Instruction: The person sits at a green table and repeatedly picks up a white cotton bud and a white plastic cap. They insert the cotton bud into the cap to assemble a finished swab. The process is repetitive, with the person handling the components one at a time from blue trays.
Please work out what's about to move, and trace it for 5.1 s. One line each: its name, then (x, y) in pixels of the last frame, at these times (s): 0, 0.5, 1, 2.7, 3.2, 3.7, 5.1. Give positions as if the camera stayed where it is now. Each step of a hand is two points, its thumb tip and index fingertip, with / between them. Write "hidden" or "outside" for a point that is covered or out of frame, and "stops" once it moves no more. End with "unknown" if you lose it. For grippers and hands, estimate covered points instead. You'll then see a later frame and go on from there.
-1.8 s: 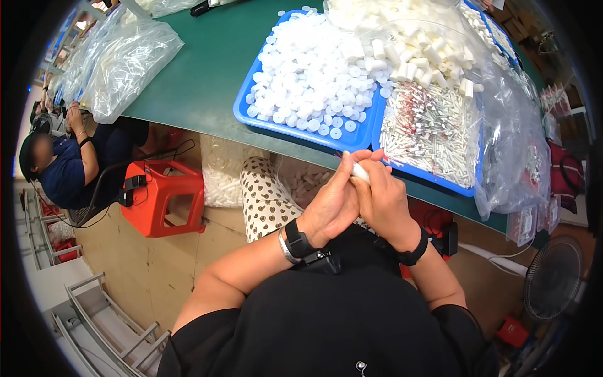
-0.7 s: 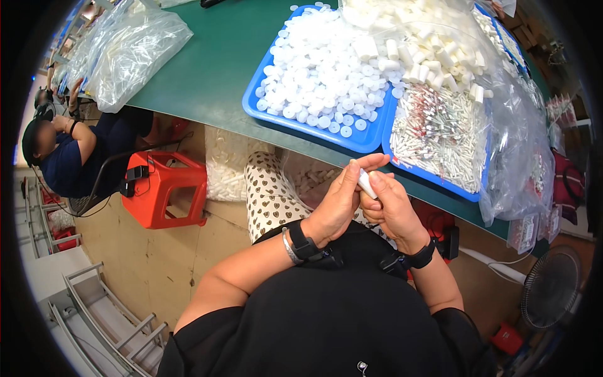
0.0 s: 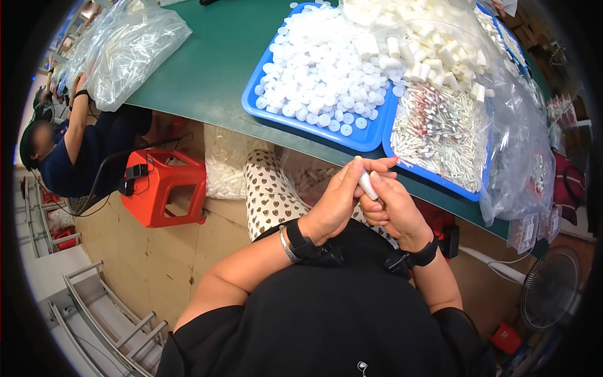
white plastic tube with cap: (367, 185) (359, 181) (355, 184) (353, 180) hidden hidden hidden
small round translucent cap: (346, 130) (346, 130) (346, 130) (346, 130) (346, 130) hidden (368, 159)
left hand: (355, 155)/(388, 167) (349, 153)/(382, 162) (351, 157)/(379, 163) (328, 150)/(362, 154) (313, 131)/(320, 127) (351, 132)/(351, 127) (360, 149)/(373, 152)
right hand: (375, 173)/(357, 193) (358, 185)/(359, 181) (348, 190)/(358, 180) (345, 184)/(357, 177) (360, 191)/(362, 178) (435, 159)/(436, 154) (393, 182)/(398, 181)

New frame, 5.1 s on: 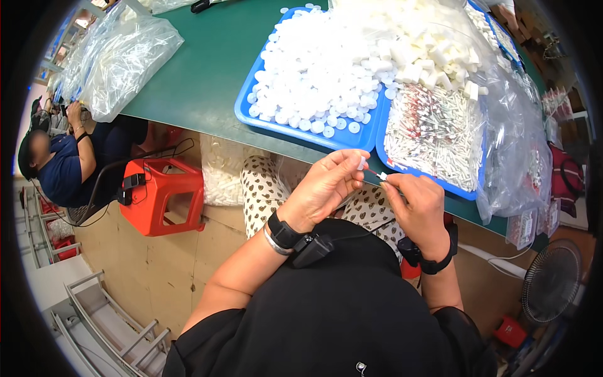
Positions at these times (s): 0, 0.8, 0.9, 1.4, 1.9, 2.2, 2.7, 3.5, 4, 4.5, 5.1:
small round translucent cap: (361, 163) (374, 171) (374, 171) (360, 160) (353, 155) (351, 146) (368, 153) (358, 158) (378, 156) hidden hidden
thin white swab stick: (380, 175) (380, 175) (379, 175) (375, 175) (371, 167) (373, 158) (378, 160) (370, 176) (386, 179) (376, 198) (393, 208)
white plastic tube: hidden hidden hidden hidden hidden hidden hidden (436, 63) (396, 164) (387, 182) (385, 191)
left hand: (353, 154)/(366, 156) (366, 169)/(377, 167) (368, 171)/(379, 170) (352, 154)/(362, 157) (345, 149)/(355, 149) (341, 141)/(352, 141) (363, 155)/(372, 145) (350, 152)/(364, 150) (372, 154)/(387, 150) (376, 184)/(381, 176) (377, 182)/(383, 170)
right hand: (387, 185)/(392, 184) (386, 180)/(388, 176) (382, 182)/(383, 179) (396, 151)/(398, 146) (397, 154)/(398, 147) (393, 170)/(396, 167) (387, 165)/(384, 169) (441, 85)/(435, 79) (404, 168)/(393, 153) (393, 181)/(384, 177) (391, 188)/(389, 184)

